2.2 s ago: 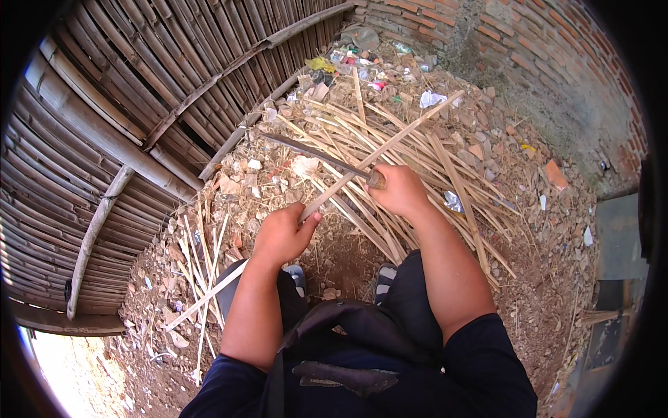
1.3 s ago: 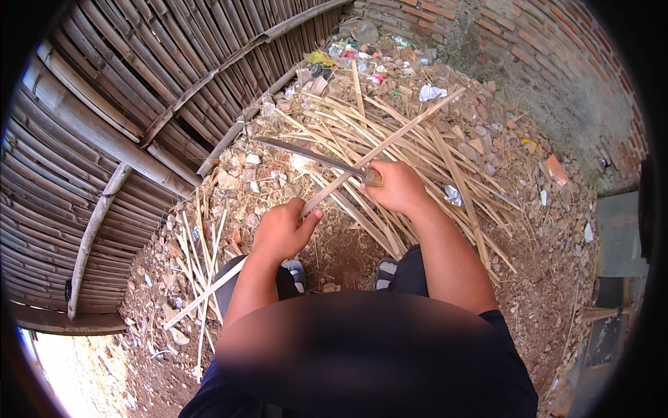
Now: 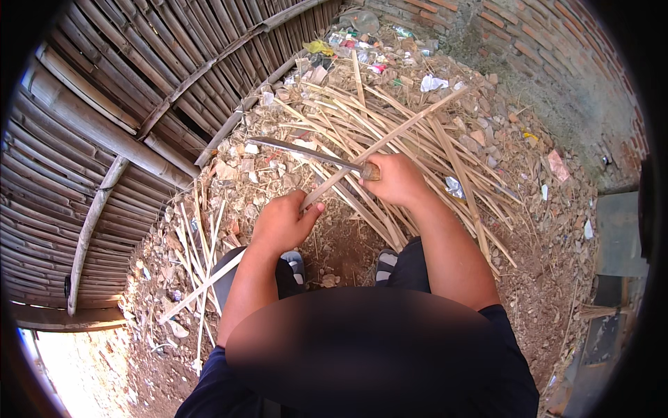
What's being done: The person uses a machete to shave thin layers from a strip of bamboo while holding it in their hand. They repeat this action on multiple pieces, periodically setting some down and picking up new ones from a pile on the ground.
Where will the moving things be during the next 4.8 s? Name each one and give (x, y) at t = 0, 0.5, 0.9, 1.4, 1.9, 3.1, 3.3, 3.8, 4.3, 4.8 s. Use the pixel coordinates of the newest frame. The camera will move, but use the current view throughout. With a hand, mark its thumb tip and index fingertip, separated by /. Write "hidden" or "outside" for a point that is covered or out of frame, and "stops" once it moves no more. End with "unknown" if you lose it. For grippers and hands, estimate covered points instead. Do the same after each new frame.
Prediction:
machete: (313, 154) (313, 154) (308, 172) (346, 116) (322, 131) (345, 111) (306, 167) stops
long thin bamboo strip: (320, 190) (321, 190) (322, 183) (318, 186) (319, 181) (321, 178) stops
left hand: (322, 206)/(301, 213) (322, 206)/(302, 212) (315, 201)/(297, 209) (312, 197)/(299, 210) stops
right hand: (363, 184)/(365, 167) (363, 184)/(364, 166) (370, 192)/(371, 177) (383, 165)/(387, 154) (372, 171)/(376, 159) (382, 160)/(387, 152) (371, 185)/(371, 174) stops

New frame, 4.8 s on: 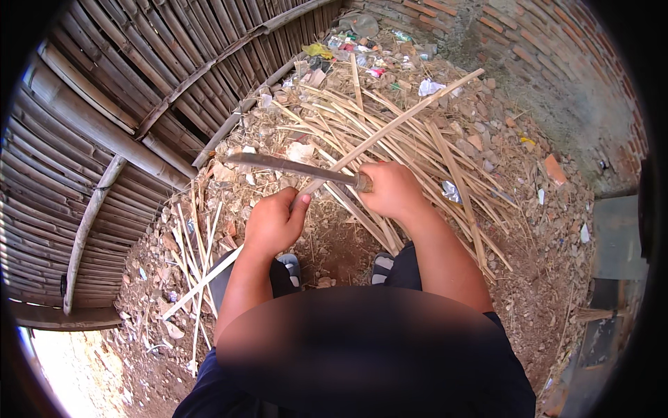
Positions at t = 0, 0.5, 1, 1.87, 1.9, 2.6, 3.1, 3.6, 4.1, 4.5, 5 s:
machete: (303, 168) (322, 131) (338, 121) (312, 155) stops
right hand: (366, 186)/(365, 177) (371, 175)/(375, 164) (380, 169)/(385, 160) (369, 184)/(370, 172) (370, 184)/(371, 172) (366, 183)/(373, 174) (363, 185)/(371, 173) (362, 188)/(369, 176) (362, 186)/(371, 177) (362, 190)/(366, 174) (363, 186)/(366, 171)

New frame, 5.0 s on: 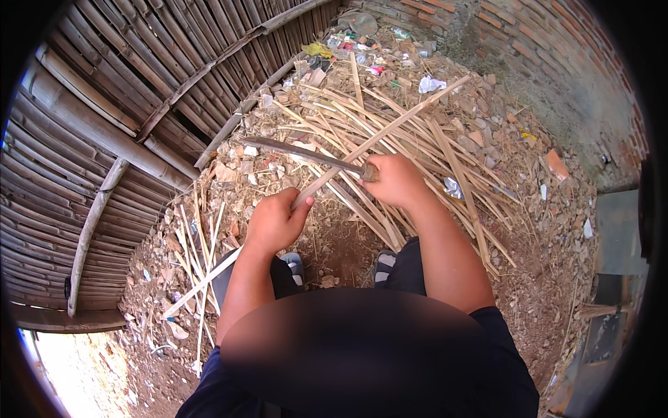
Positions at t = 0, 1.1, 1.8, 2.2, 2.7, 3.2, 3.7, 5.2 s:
machete: (311, 155) (311, 143) (380, 119) (334, 82) (344, 86) (352, 96) (280, 237) (301, 184)
long thin bamboo strip: (320, 182) (324, 178) (295, 165) (295, 204) (315, 210) (303, 225) (308, 236) (301, 207)
left hand: (312, 200)/(297, 206) (311, 196)/(298, 208) (278, 188)/(269, 196) (259, 248)/(253, 243) (227, 314)/(215, 303) (230, 343)/(227, 353) (247, 342)/(241, 351) (242, 339)/(241, 345)
right hand: (365, 184)/(368, 169) (364, 177)/(366, 164) (385, 150)/(394, 145) (334, 176)/(341, 172) (344, 180)/(353, 175) (362, 169)/(373, 157) (354, 241)/(342, 222) (350, 210)/(359, 199)

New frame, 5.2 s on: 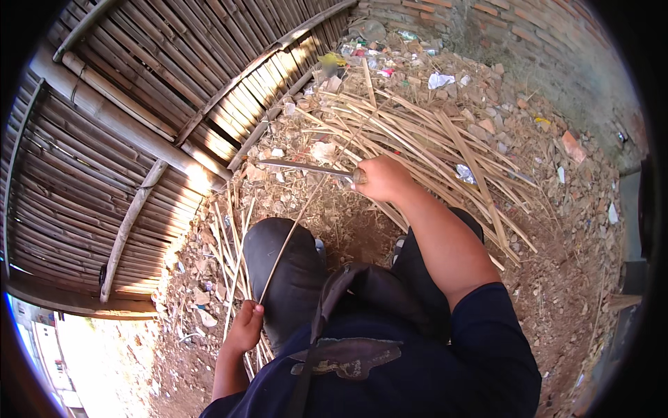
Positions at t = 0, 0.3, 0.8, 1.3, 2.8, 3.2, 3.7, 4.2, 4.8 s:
machete: (313, 168) (306, 199) (301, 210) (314, 207) (312, 202) (318, 177) (310, 181) (322, 165) (313, 193)
long thin bamboo strip: (316, 190) (318, 186) (318, 186) (338, 189) (346, 177) (350, 178) (351, 170) (344, 171) (348, 179)
left hand: (260, 307)/(259, 315) (255, 304)/(252, 310) (271, 300)/(265, 310) (273, 298)/(267, 308) (270, 294)/(263, 306) stops
right hand: (356, 189)/(365, 179) (358, 204)/(362, 190) (351, 214)/(354, 198) (361, 211)/(366, 197) (363, 210)/(366, 196) (366, 192)/(369, 179) (364, 199)/(370, 187) (370, 189)/(374, 178) (365, 203)/(366, 192)

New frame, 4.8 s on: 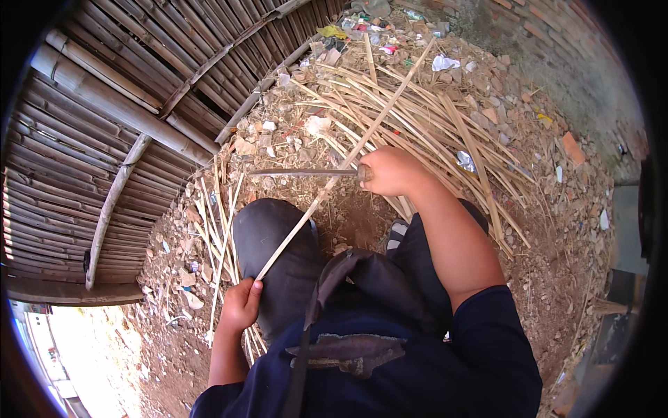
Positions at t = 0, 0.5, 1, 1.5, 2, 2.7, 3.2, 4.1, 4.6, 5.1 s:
machete: (311, 172) (322, 144) (318, 141) (312, 168) (309, 161) (307, 189) (309, 180) (310, 171) (308, 167) (308, 166)
long thin bamboo strip: (350, 159) (311, 160) (310, 159) (306, 165) (311, 160) (322, 162) (323, 161) (328, 157) (322, 160) (322, 160)
left hand: (259, 281)/(252, 296) (253, 277)/(255, 296) (253, 278)/(255, 297) (251, 306)/(249, 306) (255, 300)/(250, 309) (256, 298)/(249, 307) (258, 296)/(249, 306) stops
right hand: (368, 187)/(369, 174) (374, 169)/(379, 158) (369, 166)/(375, 156) (372, 181)/(372, 169) (368, 179)/(371, 168) (365, 196)/(367, 179) (365, 191)/(367, 178) (369, 186)/(369, 168) stops

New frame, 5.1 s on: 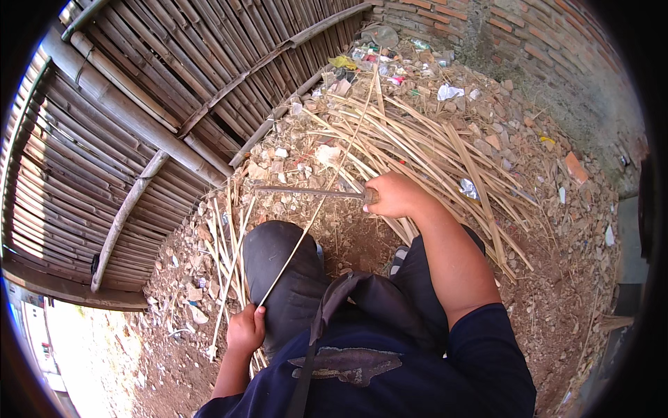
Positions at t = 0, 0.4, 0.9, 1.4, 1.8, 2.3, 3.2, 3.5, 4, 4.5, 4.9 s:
machete: (315, 192) (314, 191) (310, 188) (309, 189) (341, 167) (487, 206) (468, 228) (471, 232) (473, 213) (472, 214) hidden
long thin bamboo strip: (330, 187) (328, 187) (326, 180) (327, 180) (316, 164) (302, 189) (192, 224) (226, 261) stops
left hand: (263, 308)/(255, 318) (261, 307)/(254, 318) (261, 307)/(254, 317) (261, 307)/(255, 317) (259, 308)/(253, 319) (255, 304)/(250, 311) (219, 338)/(204, 336) (259, 362)/(249, 358) (254, 351)/(251, 350) (250, 362)/(251, 364) (263, 350)/(258, 345)
right hand: (368, 210)/(370, 199) (365, 211)/(372, 202) (361, 212)/(368, 199) (360, 212)/(366, 200) (401, 188)/(406, 176) (483, 251)/(491, 251) (472, 265)/(479, 264) (470, 265)/(480, 260) (471, 248)/(479, 242) (471, 252)/(480, 248) (463, 266)/(469, 258)

